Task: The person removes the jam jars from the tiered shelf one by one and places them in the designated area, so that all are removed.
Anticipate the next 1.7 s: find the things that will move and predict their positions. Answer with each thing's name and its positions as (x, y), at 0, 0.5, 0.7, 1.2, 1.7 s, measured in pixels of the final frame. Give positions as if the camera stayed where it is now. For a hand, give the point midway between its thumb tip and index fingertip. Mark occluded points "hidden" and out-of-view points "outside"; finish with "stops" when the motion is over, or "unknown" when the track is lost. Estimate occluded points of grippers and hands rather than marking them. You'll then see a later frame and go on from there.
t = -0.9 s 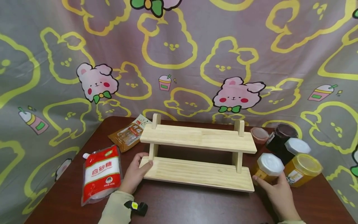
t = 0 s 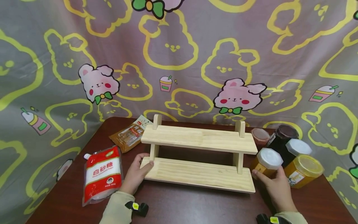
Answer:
orange jam jar with white lid: (266, 164) (266, 159) (265, 158) stops
right hand: (262, 165) (261, 161) (261, 160) stops

